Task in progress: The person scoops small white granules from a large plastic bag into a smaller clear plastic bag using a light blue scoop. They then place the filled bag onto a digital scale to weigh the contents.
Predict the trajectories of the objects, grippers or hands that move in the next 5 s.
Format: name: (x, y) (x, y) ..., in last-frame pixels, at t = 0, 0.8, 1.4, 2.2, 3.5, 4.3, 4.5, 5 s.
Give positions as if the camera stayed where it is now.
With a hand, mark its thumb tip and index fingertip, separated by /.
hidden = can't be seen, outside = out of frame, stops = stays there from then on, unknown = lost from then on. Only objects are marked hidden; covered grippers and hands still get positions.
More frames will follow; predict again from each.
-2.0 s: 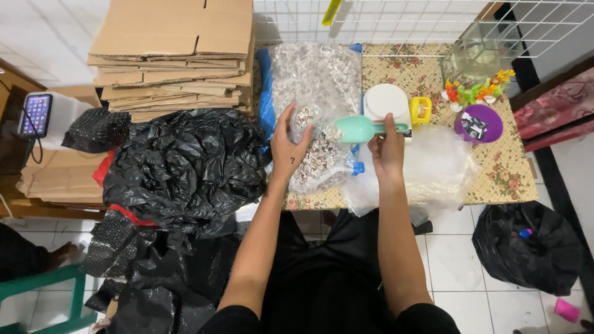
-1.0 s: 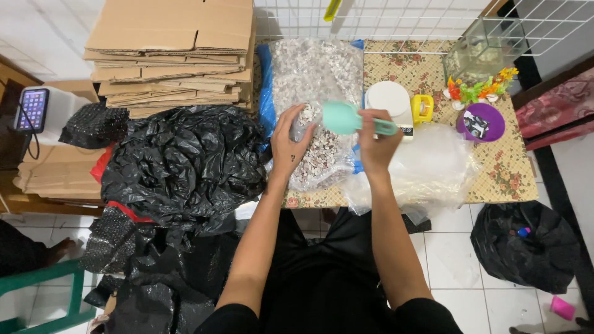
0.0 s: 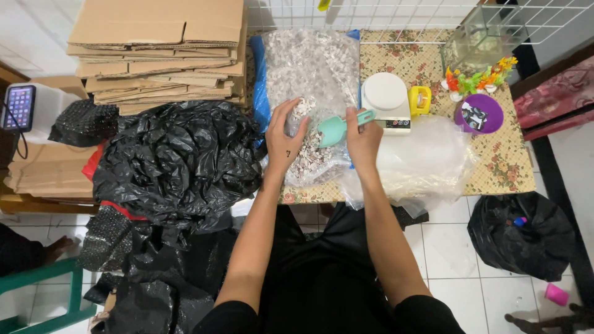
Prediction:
light blue plastic scoop: (341, 127) (357, 118) (339, 106) (345, 124) (350, 106) (332, 147) (330, 142) (338, 133)
left hand: (310, 117)/(299, 99) (312, 118)/(292, 91) (311, 121)/(294, 95) (309, 117)/(304, 106) (312, 119)/(288, 91) (308, 117)/(290, 92) (307, 115)/(289, 92) (306, 115)/(292, 98)
right hand: (353, 107)/(347, 123) (387, 100)/(369, 111) (335, 109)/(338, 103) (343, 116)/(344, 119) (382, 92)/(363, 100) (343, 125)/(334, 137) (341, 122)/(335, 132) (350, 116)/(343, 127)

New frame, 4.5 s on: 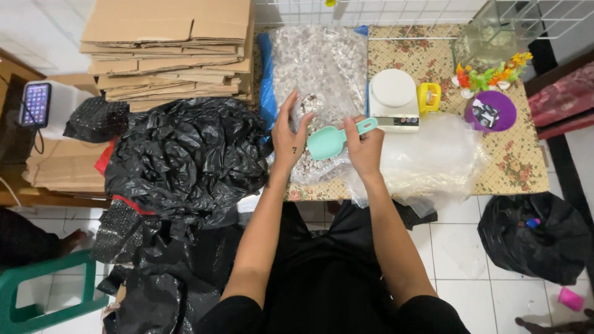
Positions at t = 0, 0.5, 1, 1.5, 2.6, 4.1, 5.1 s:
light blue plastic scoop: (337, 138) (345, 130) (342, 129) (351, 127) (369, 111) (348, 124) (365, 124)
left hand: (313, 112)/(296, 89) (312, 112)/(299, 95) (299, 107)/(297, 101) (297, 107)/(299, 103) (304, 111)/(304, 100) (309, 118)/(302, 105) (299, 117)/(301, 103)
right hand: (348, 119)/(341, 129) (357, 113)/(350, 124) (351, 113)/(347, 124) (364, 113)/(357, 128) (398, 96)/(379, 106) (359, 108)/(356, 123) (388, 107)/(374, 118)

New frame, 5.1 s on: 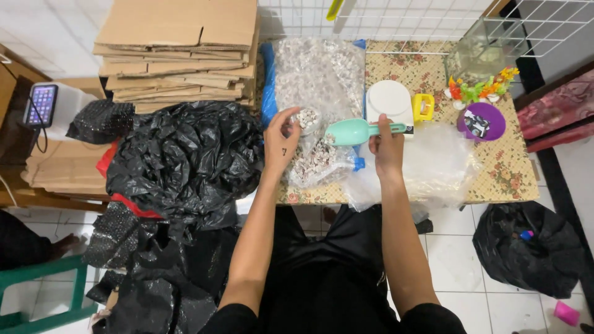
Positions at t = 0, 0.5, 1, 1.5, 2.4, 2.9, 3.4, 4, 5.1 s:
light blue plastic scoop: (361, 131) (334, 114) (344, 128) (351, 132) (346, 134) (365, 127) (325, 116) (351, 133) (351, 125)
small clear plastic bag: (305, 122) (300, 124) (304, 122) (304, 123) (298, 123) (299, 122) (299, 120) (291, 117) (293, 122)
left hand: (298, 122)/(301, 109) (301, 123)/(301, 107) (296, 126)/(299, 109) (294, 126)/(298, 110) (286, 122)/(290, 104) (290, 123)/(292, 105) (292, 121)/(295, 104) (276, 117)/(283, 99) (292, 129)/(292, 106)
right hand: (383, 116)/(370, 126) (348, 100)/(342, 108) (353, 115)/(349, 124) (360, 115)/(358, 131) (360, 117)/(353, 129) (389, 110)/(373, 122) (326, 107)/(326, 112) (358, 120)/(359, 128) (355, 112)/(356, 121)

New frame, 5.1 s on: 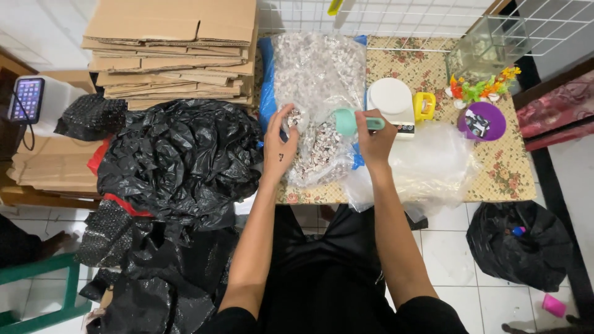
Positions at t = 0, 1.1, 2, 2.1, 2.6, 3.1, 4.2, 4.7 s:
light blue plastic scoop: (354, 122) (370, 119) (353, 134) (348, 133) (351, 124) (346, 136) (368, 116) (330, 116)
small clear plastic bag: (294, 120) (304, 120) (305, 119) (304, 120) (306, 118) (301, 111) (312, 117) (304, 117)
left hand: (293, 127)/(294, 103) (313, 129)/(305, 102) (308, 137)/(305, 104) (307, 133)/(304, 103) (303, 120)/(305, 104) (294, 109)/(296, 93) (309, 117)/(312, 98) (305, 128)/(306, 95)
right hand: (358, 110)/(359, 119) (405, 109)/(386, 116) (372, 115)/(362, 128) (362, 115)/(356, 128) (355, 111)/(358, 120) (356, 120)/(353, 137) (399, 100)/(381, 112) (330, 113)/(332, 112)

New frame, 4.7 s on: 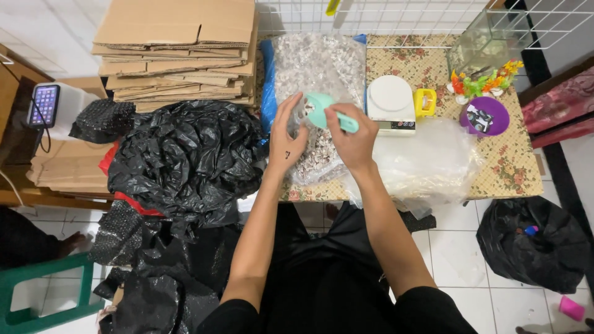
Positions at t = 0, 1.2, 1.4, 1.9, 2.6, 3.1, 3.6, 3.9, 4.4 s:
light blue plastic scoop: (327, 112) (351, 118) (348, 114) (344, 111) (342, 130) (365, 125) (391, 102) (352, 103) (320, 118)
small clear plastic bag: (303, 114) (286, 109) (286, 109) (292, 107) (300, 107) (287, 110) (309, 109) (307, 117) (301, 118)
left hand: (304, 125)/(304, 92) (265, 97)/(269, 90) (265, 97)/(271, 90) (273, 93)/(277, 83) (282, 92)/(281, 80) (269, 105)/(267, 89) (302, 104)/(300, 82) (303, 112)/(303, 89) (296, 123)/(295, 92)
right hand: (327, 109)/(328, 108) (353, 113)/(354, 113) (344, 113)/(347, 111) (341, 114)/(344, 108) (354, 119)/(344, 124) (389, 113)/(375, 120) (431, 92)/(407, 98) (385, 90)/(366, 98) (317, 118)/(320, 111)

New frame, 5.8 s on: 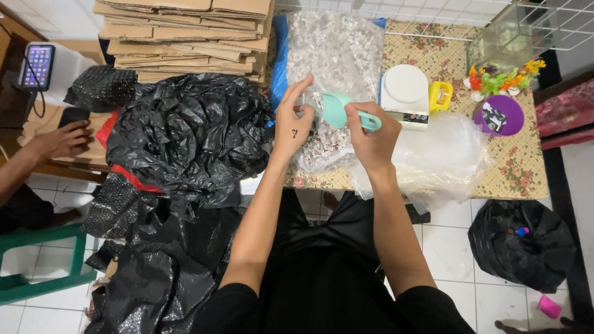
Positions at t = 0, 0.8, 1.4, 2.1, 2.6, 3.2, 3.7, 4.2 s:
light blue plastic scoop: (345, 112) (350, 114) (376, 120) (355, 116) (372, 112) (377, 80) (347, 93) (379, 111)
small clear plastic bag: (312, 104) (313, 107) (301, 97) (302, 82) (312, 91) (316, 96) (311, 92) (314, 85)
left hand: (306, 106)/(313, 75) (308, 112)/(317, 78) (292, 109)/(294, 69) (292, 87)/(288, 49) (304, 97)/(302, 60) (312, 101)/(318, 62) (311, 97)/(310, 59) (307, 91)/(304, 54)
right hand: (348, 106)/(347, 107) (352, 109)/(350, 109) (401, 103)/(384, 114) (370, 102)/(360, 112) (398, 98)/(388, 110) (418, 61)/(391, 72) (349, 97)/(351, 92) (407, 91)/(396, 106)

